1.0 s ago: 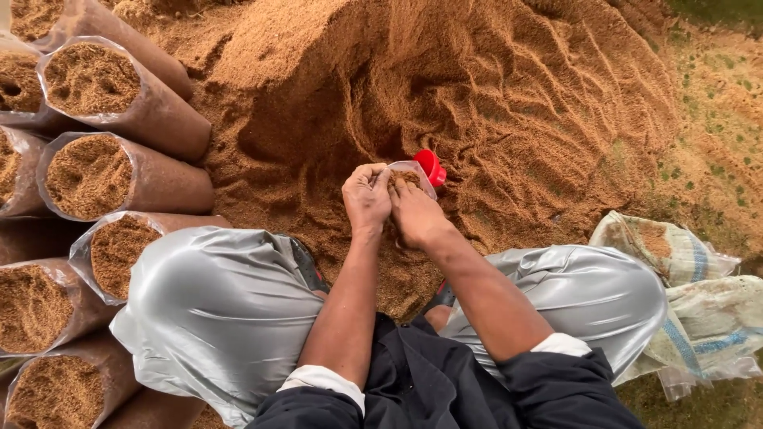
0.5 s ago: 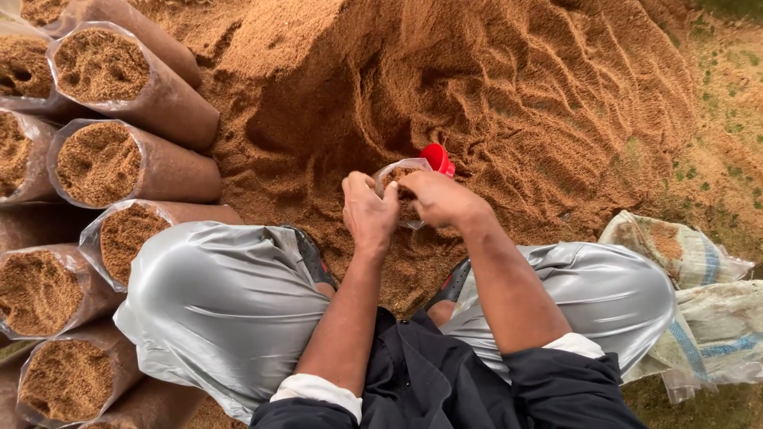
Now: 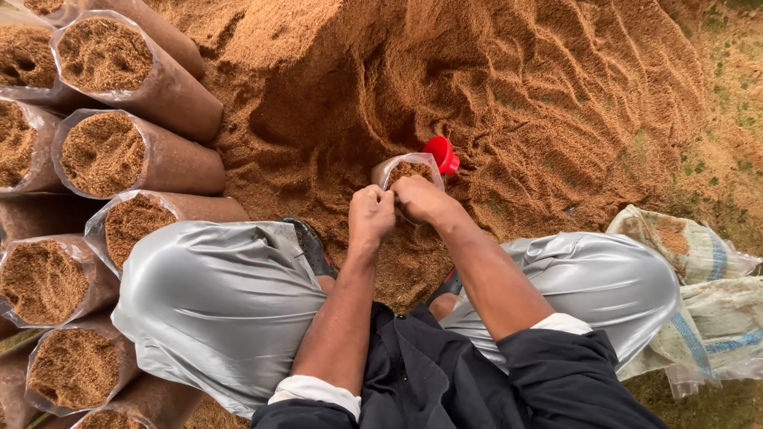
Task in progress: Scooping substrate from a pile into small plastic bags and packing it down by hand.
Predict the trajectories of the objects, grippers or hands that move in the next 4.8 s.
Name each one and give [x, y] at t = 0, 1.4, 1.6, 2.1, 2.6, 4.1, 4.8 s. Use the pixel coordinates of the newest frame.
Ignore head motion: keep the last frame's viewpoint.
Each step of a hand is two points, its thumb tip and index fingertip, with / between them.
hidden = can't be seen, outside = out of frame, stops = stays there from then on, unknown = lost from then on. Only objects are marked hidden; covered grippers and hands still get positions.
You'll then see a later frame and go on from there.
clear plastic bag of substrate: [408, 179] [402, 181] [404, 177] [413, 176] [418, 179] [425, 179] [417, 185]
left hand: [390, 197]/[392, 207] [437, 182]/[439, 187] [438, 182]/[440, 185] [423, 184]/[430, 194] [400, 166]/[388, 160] [410, 189]/[391, 187] [400, 183]/[391, 183]
right hand: [404, 210]/[393, 212] [441, 180]/[438, 182] [444, 179]/[442, 182] [446, 170]/[443, 175] [440, 163]/[434, 171] [447, 176]/[463, 164] [421, 162]/[422, 152]

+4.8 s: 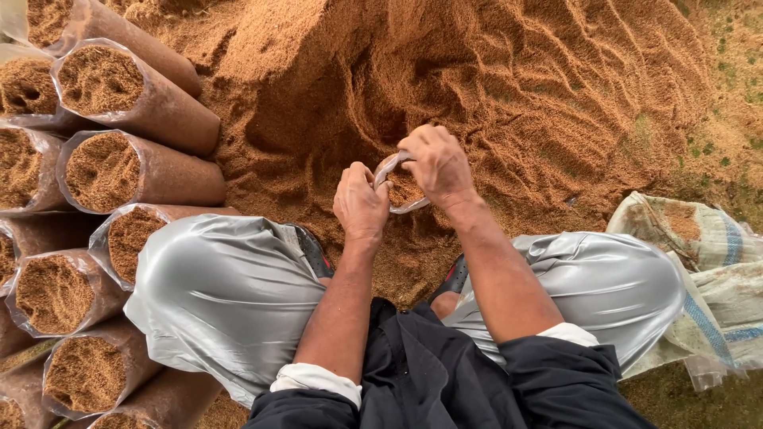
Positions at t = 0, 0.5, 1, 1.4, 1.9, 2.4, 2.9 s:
clear plastic bag of substrate: [402, 184] [402, 186] [413, 174] [413, 170] [398, 178] [405, 182] [407, 186]
left hand: [384, 182]/[375, 183] [387, 183]/[376, 176] [379, 174]/[379, 175] [388, 176]/[385, 174] [377, 165]/[371, 165] [359, 160]/[356, 169] [351, 197]/[371, 210]
right hand: [406, 161]/[405, 151] [398, 153]/[409, 159] [391, 208]/[401, 208] [397, 204]/[403, 201] [416, 170]/[429, 156] [420, 160]/[422, 153] [421, 148]/[438, 147]

